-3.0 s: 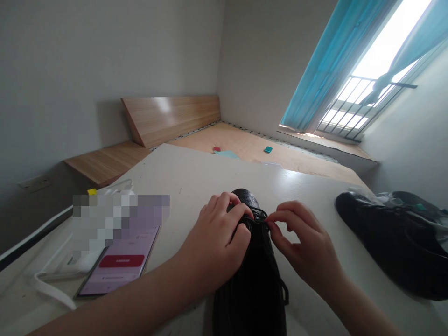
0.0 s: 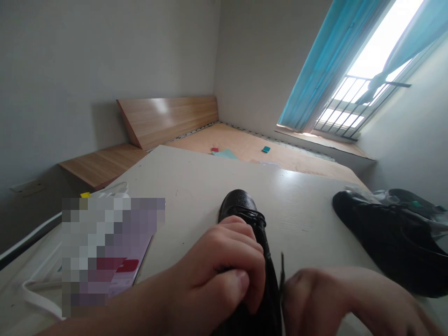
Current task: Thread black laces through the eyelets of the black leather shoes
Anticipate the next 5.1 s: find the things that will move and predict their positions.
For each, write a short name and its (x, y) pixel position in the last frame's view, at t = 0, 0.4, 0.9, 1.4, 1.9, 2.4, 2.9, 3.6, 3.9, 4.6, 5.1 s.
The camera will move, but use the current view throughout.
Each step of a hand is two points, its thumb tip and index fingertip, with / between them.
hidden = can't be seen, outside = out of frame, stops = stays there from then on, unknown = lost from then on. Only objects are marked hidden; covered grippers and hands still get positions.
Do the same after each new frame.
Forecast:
black leather shoe: (255, 257) (247, 271) (247, 271) (245, 272) (245, 273) (246, 232) (246, 232) (247, 274) stops
black shoelace: (258, 220) (258, 219) (257, 217) (264, 218) (268, 223) (276, 223) (263, 233) (260, 230) (259, 225) (266, 214) (284, 190)
left hand: (256, 276)/(242, 316) (235, 213)/(239, 215) (240, 205)/(240, 214) (223, 218)/(216, 231) (219, 187)/(237, 198) unknown
right hand: (371, 320)/(325, 294) (265, 218)/(266, 222) (273, 212)/(272, 224) (269, 228)/(284, 241) (315, 186)/(324, 212) (350, 216)/(302, 178) (305, 211)/(300, 246) (264, 214)/(253, 211) (268, 217)/(261, 225) (274, 220)/(289, 238) (309, 202)/(309, 219)

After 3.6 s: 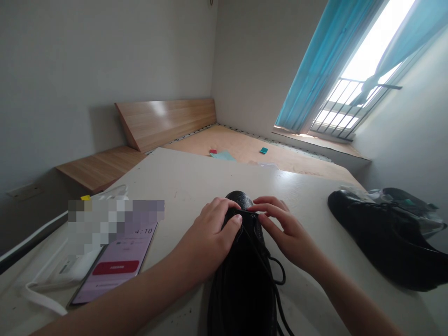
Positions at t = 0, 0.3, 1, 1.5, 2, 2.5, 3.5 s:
black shoelace: (256, 229) (256, 224) (262, 213) (278, 190) (274, 201) (286, 191) (285, 224)
left hand: (237, 214)/(242, 212) (245, 214)/(247, 227) (223, 216)/(219, 223) (236, 202)/(223, 218) (230, 210)/(231, 210) (242, 207)/(254, 209) (238, 258)/(256, 227)
right hand: (260, 214)/(250, 211) (264, 216)/(257, 224) (270, 219)/(284, 236) (301, 201)/(302, 218) (282, 206)/(290, 220) (287, 196)/(287, 208) (286, 240)/(289, 239)

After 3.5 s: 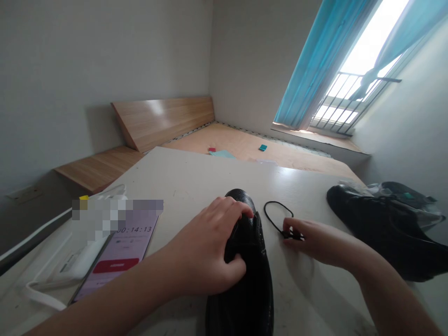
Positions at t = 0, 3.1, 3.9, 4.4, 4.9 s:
black leather shoe: (245, 271) (245, 287) (232, 291) (231, 292) (234, 292)
black shoelace: (283, 219) (291, 247) stops
black insole: hidden (262, 247) (266, 277) (270, 267) (264, 259)
left hand: (236, 253)/(253, 222) (237, 244)/(242, 245) (231, 203)/(225, 230) (234, 209)/(237, 223) (245, 233)/(244, 236)
right hand: (284, 235)/(287, 234) (274, 226)/(282, 240) (236, 233)/(231, 205) (259, 206)/(236, 195) (267, 219)/(289, 222)

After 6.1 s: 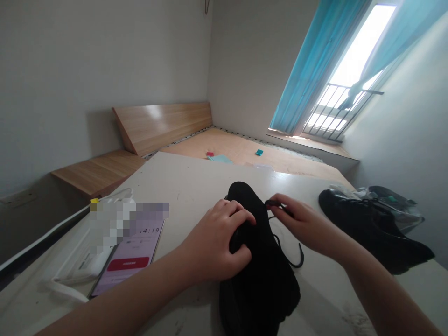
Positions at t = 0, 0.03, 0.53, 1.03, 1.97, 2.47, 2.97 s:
black shoelace: (283, 238) (283, 238) (294, 236) (310, 234) (232, 209) (232, 207) (232, 204)
black insole: (266, 254) (267, 254) (271, 231) (274, 261) (273, 273) (269, 265) (275, 270)
left hand: (243, 246)/(256, 227) (241, 248)/(256, 227) (248, 249)/(257, 224) (238, 251)/(264, 228) (228, 214)/(236, 227) (247, 234)/(250, 235) (249, 240)/(248, 238)
right hand: (272, 207)/(270, 211) (271, 214)/(268, 216) (279, 237)/(273, 240) (310, 209)/(303, 213) (251, 231)/(258, 247) unknown

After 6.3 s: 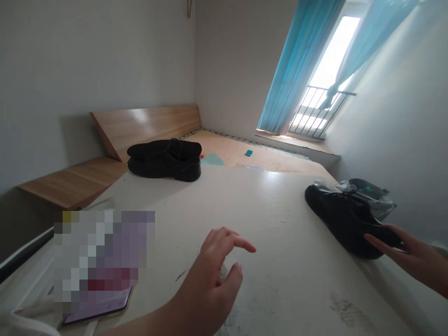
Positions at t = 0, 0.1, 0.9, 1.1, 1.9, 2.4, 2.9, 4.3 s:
black leather shoe: (348, 222) (350, 224) (229, 271) (228, 276) (230, 237) (232, 239) (241, 243) (245, 243)
black shoelace: (343, 196) (343, 196) (343, 196) (343, 196) (241, 222) (251, 226) (244, 226) (244, 237)
left hand: (234, 266)/(253, 258) (235, 266)/(253, 258) (228, 248)/(232, 225) (229, 247)/(229, 228) (222, 240)/(230, 228) (223, 240)/(231, 234) (230, 244)/(233, 242) (229, 235)/(230, 220)
right hand: (365, 235)/(376, 234) (362, 237)/(370, 233) outside (261, 239)/(256, 238) (247, 221)/(251, 230) (299, 189)/(307, 204) (243, 248)/(238, 225) (270, 200)/(261, 227)

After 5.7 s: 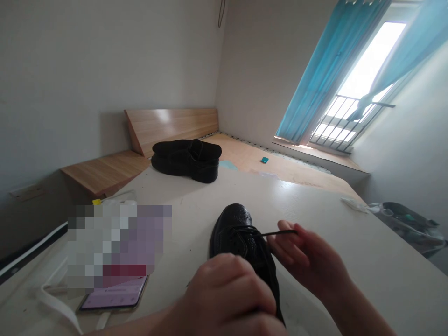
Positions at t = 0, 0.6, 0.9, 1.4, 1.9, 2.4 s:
black leather shoe: (243, 252) (254, 282) (258, 282) (257, 265) (255, 286) (248, 288)
black shoelace: (258, 233) (276, 270) (259, 244) (256, 237) (259, 236) (269, 226)
left hand: (264, 320)/(272, 325) (246, 249)/(243, 235) (248, 251)/(248, 247) (279, 309)/outside (235, 230)/(241, 231) (233, 231)/(237, 226)
right hand: (292, 221)/(294, 244) (363, 285)/(355, 323) (266, 231)/(259, 233) (264, 232)/(266, 242) (266, 237)/(265, 244) (260, 198)/(263, 203)

